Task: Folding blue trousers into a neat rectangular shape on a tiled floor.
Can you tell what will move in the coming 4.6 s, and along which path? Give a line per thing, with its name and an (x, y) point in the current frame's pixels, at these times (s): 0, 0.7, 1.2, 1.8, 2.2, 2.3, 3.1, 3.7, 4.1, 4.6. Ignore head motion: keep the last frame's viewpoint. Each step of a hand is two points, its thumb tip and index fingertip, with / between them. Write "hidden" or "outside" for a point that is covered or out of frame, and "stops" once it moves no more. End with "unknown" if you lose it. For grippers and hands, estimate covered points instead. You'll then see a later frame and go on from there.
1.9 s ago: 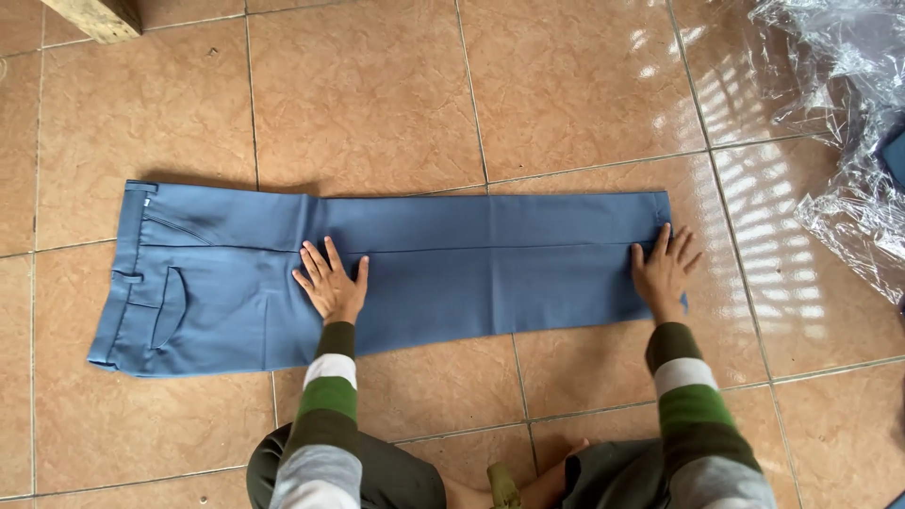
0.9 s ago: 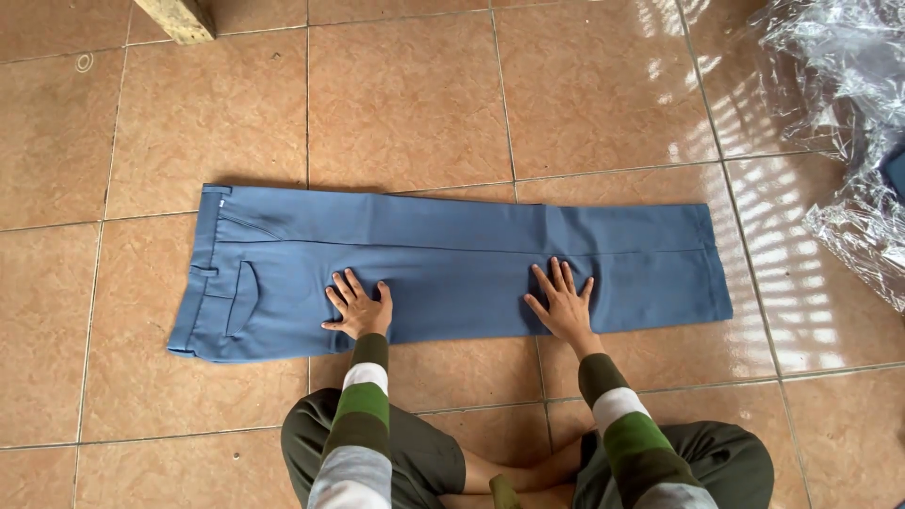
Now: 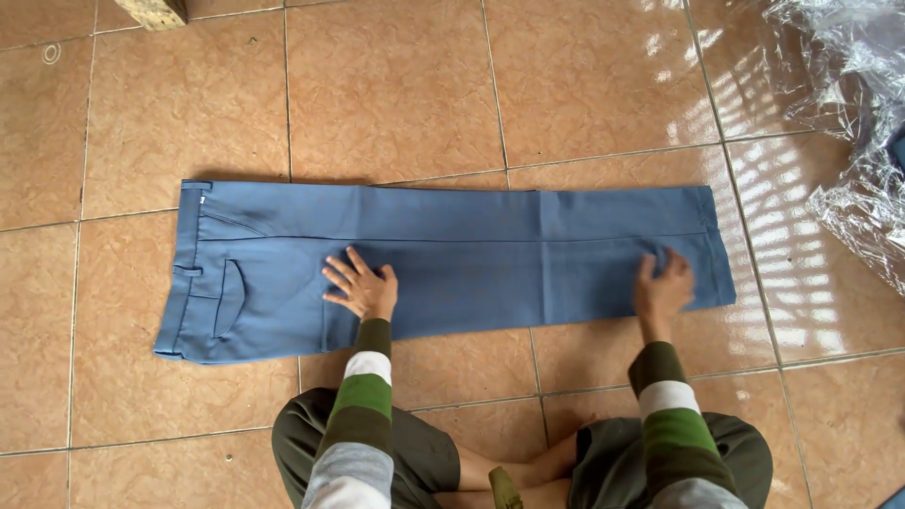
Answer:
blue trousers: (444, 263) (432, 260) (385, 260) (376, 262) (376, 262) (376, 261) (375, 257) (352, 260) (365, 263) (427, 268)
left hand: (383, 272)/(348, 249) (436, 269)/(427, 239) (535, 237)/(529, 242) (508, 268)/(492, 257) (524, 266)/(512, 257) (511, 261)/(510, 257) (486, 258)/(474, 241) (395, 258)/(382, 244) (402, 262)/(388, 261) (468, 262)/(455, 259)
right hand: (648, 256)/(666, 246) (675, 257)/(686, 259) (537, 271)/(545, 267) (505, 302)/(515, 283) (533, 293)/(532, 267) (546, 289)/(545, 265) (557, 277)/(571, 256) (527, 277)/(545, 262) (539, 273)/(546, 263) (596, 275)/(625, 251)

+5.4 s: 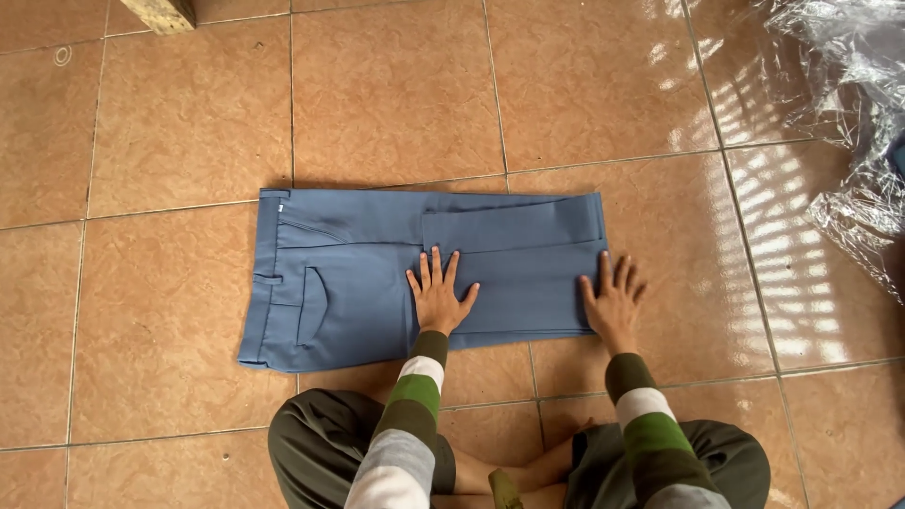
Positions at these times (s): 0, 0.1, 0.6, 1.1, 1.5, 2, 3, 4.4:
blue trousers: (424, 271) (424, 271) (424, 271) (424, 271) (424, 271) (427, 267) (482, 274) (441, 273)
left hand: (475, 284)/(455, 253) (476, 284)/(456, 251) (477, 247)/(467, 221) (478, 246)/(465, 218) (469, 262)/(455, 235) (428, 293)/(409, 264) (524, 304)/(499, 271) (397, 268)/(389, 262)
right hand: (582, 279)/(603, 253) (593, 274)/(621, 252) (481, 258)/(479, 230) (580, 218)/(606, 197) (505, 273)/(513, 240) (590, 267)/(612, 265) (597, 260)/(615, 254) (538, 276)/(551, 268)

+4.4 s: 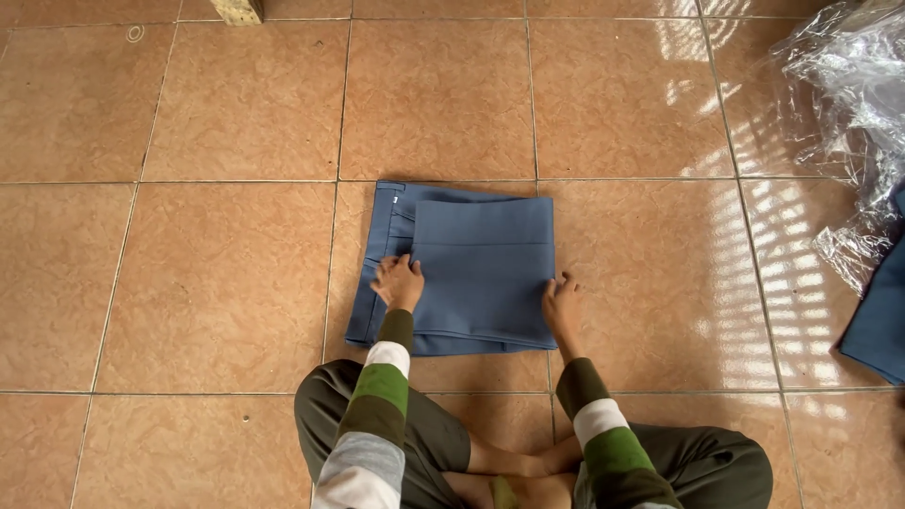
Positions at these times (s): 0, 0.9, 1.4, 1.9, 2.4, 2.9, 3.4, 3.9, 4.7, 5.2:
blue trousers: (458, 270) (438, 271) (513, 280) stops
left hand: (417, 263)/(408, 257) (364, 263)/(352, 260) (440, 270)/(421, 255) (482, 286)/(464, 255) (481, 288)/(463, 256) (480, 290)/(463, 258) (480, 288)/(465, 258) (480, 299)/(462, 262) (478, 287)/(463, 257) (473, 285)/(458, 256)
right hand: (551, 280)/(563, 275) (511, 273)/(517, 278) (584, 280)/(604, 277) (526, 290)/(535, 264) (568, 263)/(596, 246) (501, 267)/(505, 237) (554, 230)/(587, 213) (462, 271)/(458, 248) (537, 273)/(563, 247) (576, 284)/(596, 286)

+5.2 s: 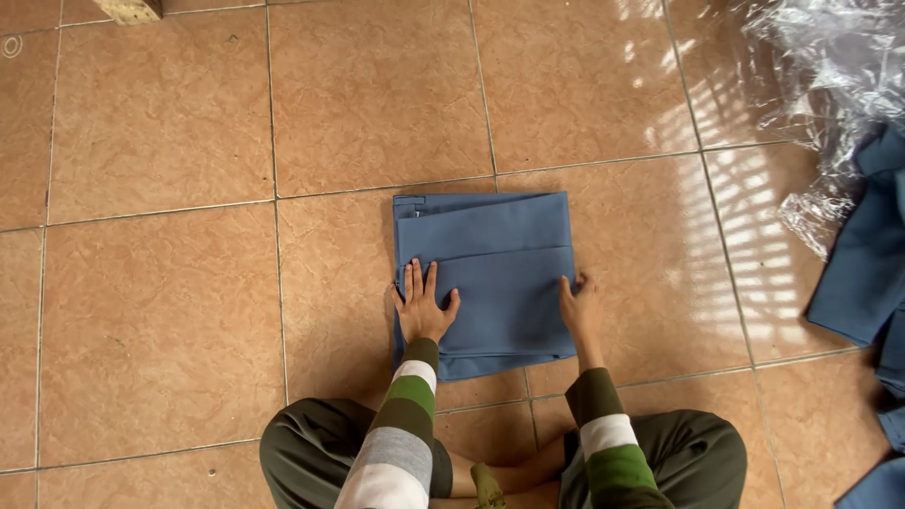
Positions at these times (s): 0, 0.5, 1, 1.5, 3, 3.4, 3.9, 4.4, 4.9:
blue trousers: (485, 281) (493, 288) (485, 284) (430, 258) (487, 280) (490, 288) stops
left hand: (453, 290)/(434, 262) (438, 331)/(404, 332) (413, 304)/(405, 305) (430, 146)/(406, 156) (435, 338)/(400, 333) (472, 330)/(453, 291) (433, 311)/(396, 285) (467, 285)/(450, 255) (455, 237)/(433, 213)
right hand: (559, 276)/(580, 274) (558, 359)/(584, 306) (572, 339)/(565, 318) (499, 330)/(491, 324) (552, 333)/(567, 338) (472, 328)/(478, 297) (546, 300)/(561, 274) (498, 297)/(506, 264) (512, 250)/(526, 223)

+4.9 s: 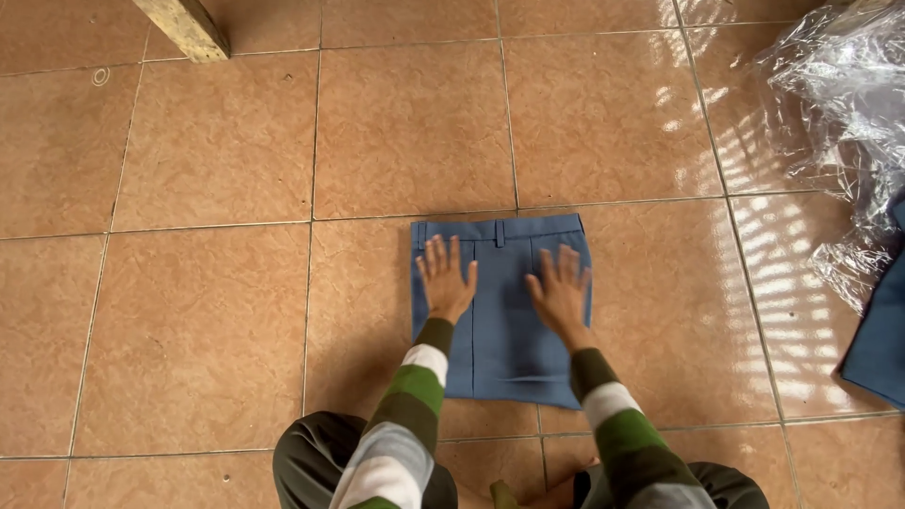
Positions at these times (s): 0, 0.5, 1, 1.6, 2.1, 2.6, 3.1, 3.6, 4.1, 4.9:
blue trousers: (501, 308) (501, 308) (501, 308) (518, 326) (509, 329) (472, 307) (312, 307) (175, 429) outside outside
left hand: (473, 261)/(453, 237) (482, 266)/(461, 239) (450, 294)/(424, 270) (471, 310)/(451, 303) (468, 310)/(448, 308) (419, 294)/(407, 287) (247, 331)/(244, 332) (111, 500)/(119, 506) outside outside
right hand: (529, 276)/(545, 250) (511, 273)/(525, 240) (569, 286)/(604, 267) (564, 302)/(593, 308) (562, 308)/(586, 310) (540, 279)/(558, 278) (372, 258)/(396, 248) (192, 363)/(219, 345) (177, 475)/(162, 433) (230, 462)/(191, 430)

